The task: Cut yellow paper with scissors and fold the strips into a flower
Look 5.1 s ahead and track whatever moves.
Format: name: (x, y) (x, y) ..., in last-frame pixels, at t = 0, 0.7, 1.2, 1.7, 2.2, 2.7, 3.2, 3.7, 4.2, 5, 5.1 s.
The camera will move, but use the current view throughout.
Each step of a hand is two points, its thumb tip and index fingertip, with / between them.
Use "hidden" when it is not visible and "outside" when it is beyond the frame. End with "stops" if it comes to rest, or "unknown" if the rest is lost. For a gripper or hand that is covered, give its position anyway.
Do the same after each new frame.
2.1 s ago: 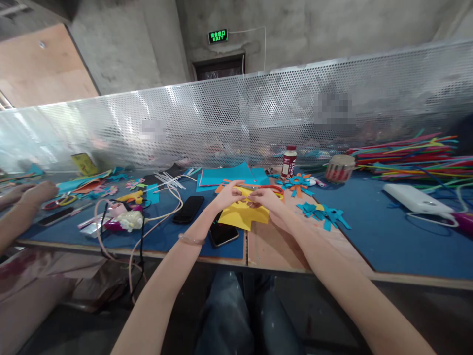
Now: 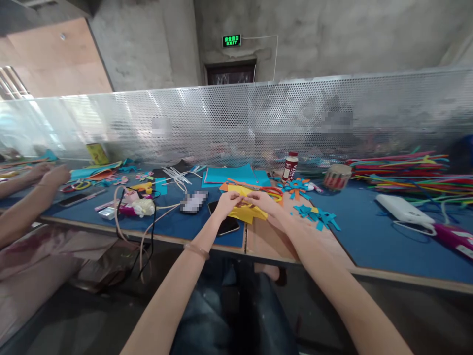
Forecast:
left hand: (244, 197)/(242, 198) (248, 202)/(247, 203) (249, 203)/(247, 205) (248, 202)/(245, 204) (247, 202)/(244, 204) (246, 200)/(244, 203) (243, 196)/(242, 198) (234, 190)/(234, 194) (239, 190)/(242, 193) (241, 195)/(242, 196) (240, 196)/(241, 196)

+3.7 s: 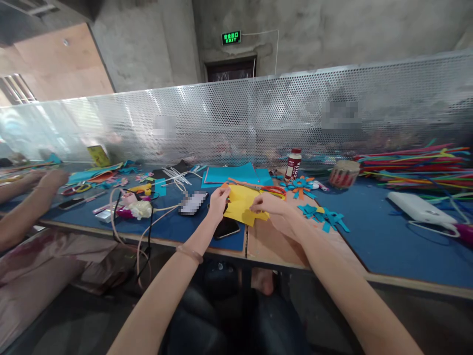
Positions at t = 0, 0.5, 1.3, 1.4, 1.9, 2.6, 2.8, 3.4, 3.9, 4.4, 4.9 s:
left hand: (234, 190)/(234, 195) (240, 190)/(242, 194) (241, 196)/(243, 196) (240, 197)/(242, 197) (243, 199)/(243, 199) (239, 195)/(243, 195) (240, 195)/(243, 196) (244, 200)/(244, 197) stops
right hand: (252, 206)/(253, 208) (246, 196)/(249, 203) (247, 195)/(247, 202) (247, 194)/(249, 201) (246, 199)/(250, 201) (251, 199)/(246, 195) (251, 198)/(246, 195) (248, 200)/(246, 199) stops

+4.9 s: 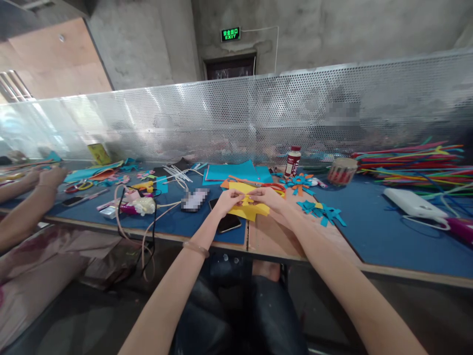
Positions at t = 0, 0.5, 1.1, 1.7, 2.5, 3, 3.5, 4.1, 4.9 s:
left hand: (245, 197)/(244, 195) (243, 193)/(245, 194) (244, 194)/(244, 196) (244, 194)/(244, 196) (244, 195)/(244, 196) (244, 195)/(245, 196) (246, 196)/(246, 197) (246, 197)/(245, 193) (248, 202)/(239, 182)

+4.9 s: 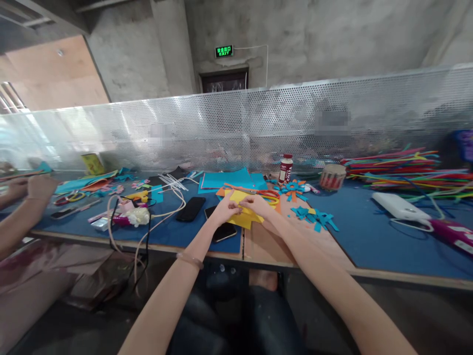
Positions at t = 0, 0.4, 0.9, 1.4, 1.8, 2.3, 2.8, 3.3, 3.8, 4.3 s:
left hand: (243, 210)/(234, 190) (242, 208)/(235, 190) (242, 207)/(241, 196) (241, 203)/(238, 208) (240, 201)/(237, 208) (242, 204)/(240, 205) (237, 202)/(237, 198) (239, 202)/(239, 200) stops

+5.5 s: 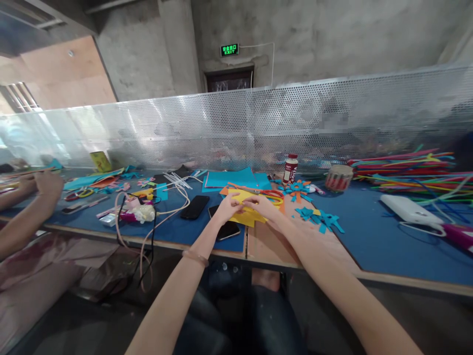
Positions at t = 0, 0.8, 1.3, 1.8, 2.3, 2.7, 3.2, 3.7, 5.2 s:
right hand: (245, 204)/(243, 205) (246, 202)/(246, 204) (245, 202)/(245, 204) (244, 203)/(243, 205) (247, 203)/(249, 207) (249, 202)/(251, 205) (245, 205)/(244, 198) (246, 205)/(244, 200) (254, 196)/(250, 193)

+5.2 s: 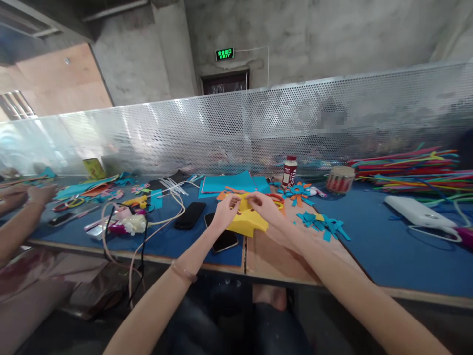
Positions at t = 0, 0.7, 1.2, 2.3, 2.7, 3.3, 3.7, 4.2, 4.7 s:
small folded yellow paper piece: (244, 203) (268, 206) (266, 212) (265, 218) (265, 216) (263, 216) (264, 218) (268, 212) (266, 213)
left hand: (242, 202)/(241, 200) (264, 207)/(266, 200) (261, 212)/(261, 209) (261, 216)/(262, 214) (260, 216)/(263, 214) (259, 217)/(261, 218) (264, 219)/(264, 222) (262, 211)/(263, 213) (262, 214)/(260, 212)
right hand: (252, 201)/(247, 199) (271, 211)/(268, 203) (273, 213)/(268, 208) (273, 218)/(268, 215) (272, 217)/(267, 214) (272, 218)/(264, 219) (272, 220)/(264, 223) (274, 211)/(271, 205) (273, 213)/(270, 213)

